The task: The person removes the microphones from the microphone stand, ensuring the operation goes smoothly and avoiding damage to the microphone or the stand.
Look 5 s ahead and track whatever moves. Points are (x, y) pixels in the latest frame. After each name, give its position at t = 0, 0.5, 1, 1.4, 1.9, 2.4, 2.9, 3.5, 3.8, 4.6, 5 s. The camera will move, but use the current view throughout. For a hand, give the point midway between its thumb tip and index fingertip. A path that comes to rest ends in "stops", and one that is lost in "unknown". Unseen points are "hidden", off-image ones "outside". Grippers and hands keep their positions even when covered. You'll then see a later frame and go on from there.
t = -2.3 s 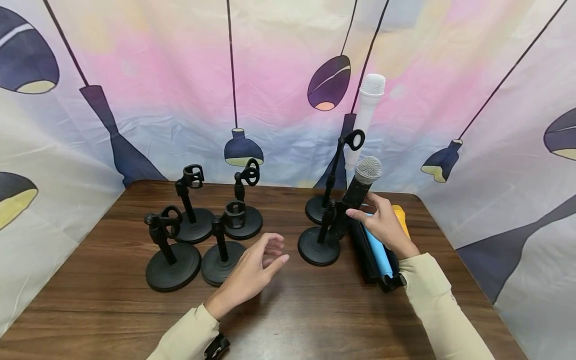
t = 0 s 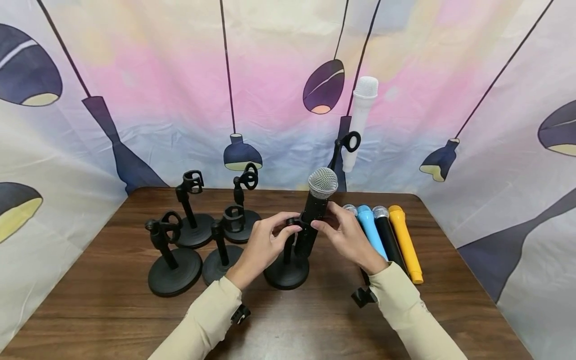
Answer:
black speckled microphone with silver head: (314, 212) (315, 209) (317, 207) (319, 202) (320, 201) (320, 199) (324, 196) (327, 195) (329, 192) (337, 182) (340, 178)
right hand: (305, 214) (305, 213) (306, 212) (306, 211) (306, 213) (306, 214) (307, 213) (308, 213) (310, 211) (317, 202) (320, 198)

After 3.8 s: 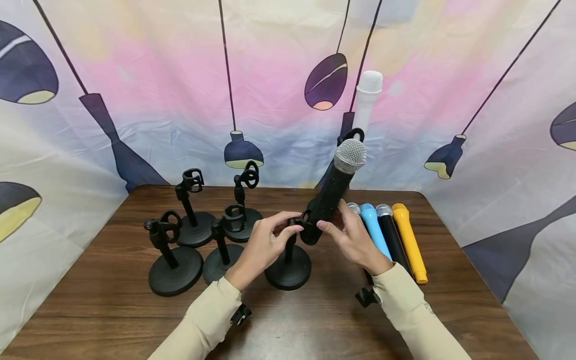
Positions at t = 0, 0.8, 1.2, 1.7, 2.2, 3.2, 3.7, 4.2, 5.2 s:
black speckled microphone with silver head: (331, 191) (338, 180) (342, 176) (340, 173) (352, 160) (391, 180) (414, 192) (427, 207) (430, 240)
short black microphone stand: (290, 252) (289, 252) (289, 252) (289, 252) (289, 252) (289, 246) (290, 232) (291, 218) (289, 209)
left hand: (296, 222) (297, 222) (297, 221) (297, 222) (295, 221) (287, 226) (288, 211) (286, 199) (284, 188)
right hand: (312, 211) (319, 201) (322, 197) (323, 192) (334, 181) (378, 201) (403, 209) (421, 219) (431, 245)

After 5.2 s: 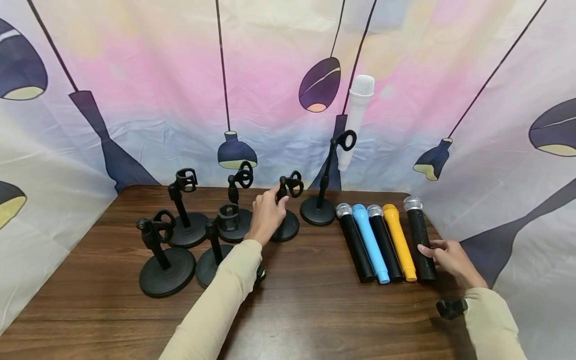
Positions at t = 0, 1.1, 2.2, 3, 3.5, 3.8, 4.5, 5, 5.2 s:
white microphone: (354, 120) (354, 120) (354, 120) (354, 120) (355, 120) (355, 121) (356, 128) (360, 137) (360, 140)
tall telescoping black microphone stand: (325, 179) (325, 179) (325, 179) (325, 179) (326, 179) (326, 180) (326, 186) (328, 196) (327, 200)
left hand: (278, 189) (277, 187) (289, 231) (291, 236) (290, 232) stops
right hand: (420, 244) (415, 245) (368, 201) (322, 181) (319, 177) (320, 177) (319, 185) (319, 195) (319, 200)

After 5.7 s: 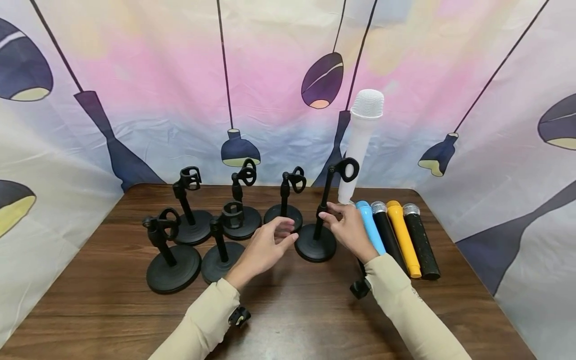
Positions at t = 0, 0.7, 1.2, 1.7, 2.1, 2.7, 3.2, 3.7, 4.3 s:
white microphone: (357, 146) (343, 152) (323, 154) (308, 156) (306, 157) (307, 158) (307, 158) (309, 152) (310, 141)
tall telescoping black microphone stand: (323, 207) (310, 216) (293, 221) (283, 223) (280, 224) stops
left hand: (290, 230) (287, 217) (287, 188) (287, 176) (284, 180) stops
right hand: (315, 208) (302, 217) (285, 222) (274, 225) (272, 227) (300, 179) (293, 164) (295, 159) (299, 157)

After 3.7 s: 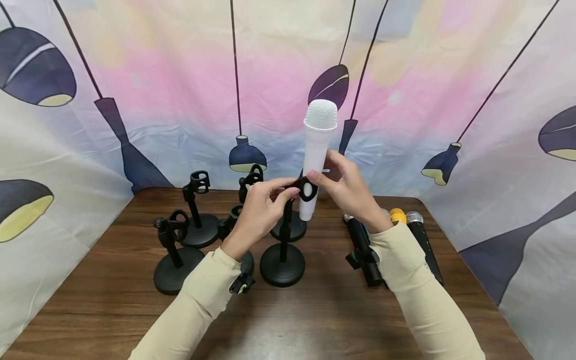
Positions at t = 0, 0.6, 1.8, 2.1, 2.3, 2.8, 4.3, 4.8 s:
white microphone: (315, 158) (314, 145) (318, 129) (329, 122) (333, 120) (346, 117) (350, 177) (345, 203)
left hand: (293, 185) (293, 185) (293, 184) (293, 185) (293, 184) (294, 185) (283, 202) (284, 218)
right hand: (302, 164) (306, 162) (304, 161) (313, 153) (315, 151) (323, 144) (337, 194) (334, 215)

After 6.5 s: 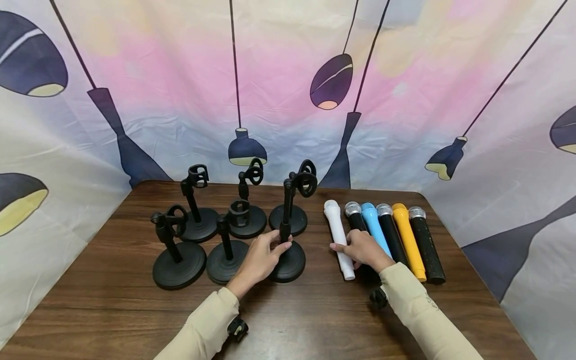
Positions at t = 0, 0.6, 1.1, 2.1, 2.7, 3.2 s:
white microphone: (339, 239) (334, 226) stops
right hand: (332, 250) (311, 226) (277, 227) stops

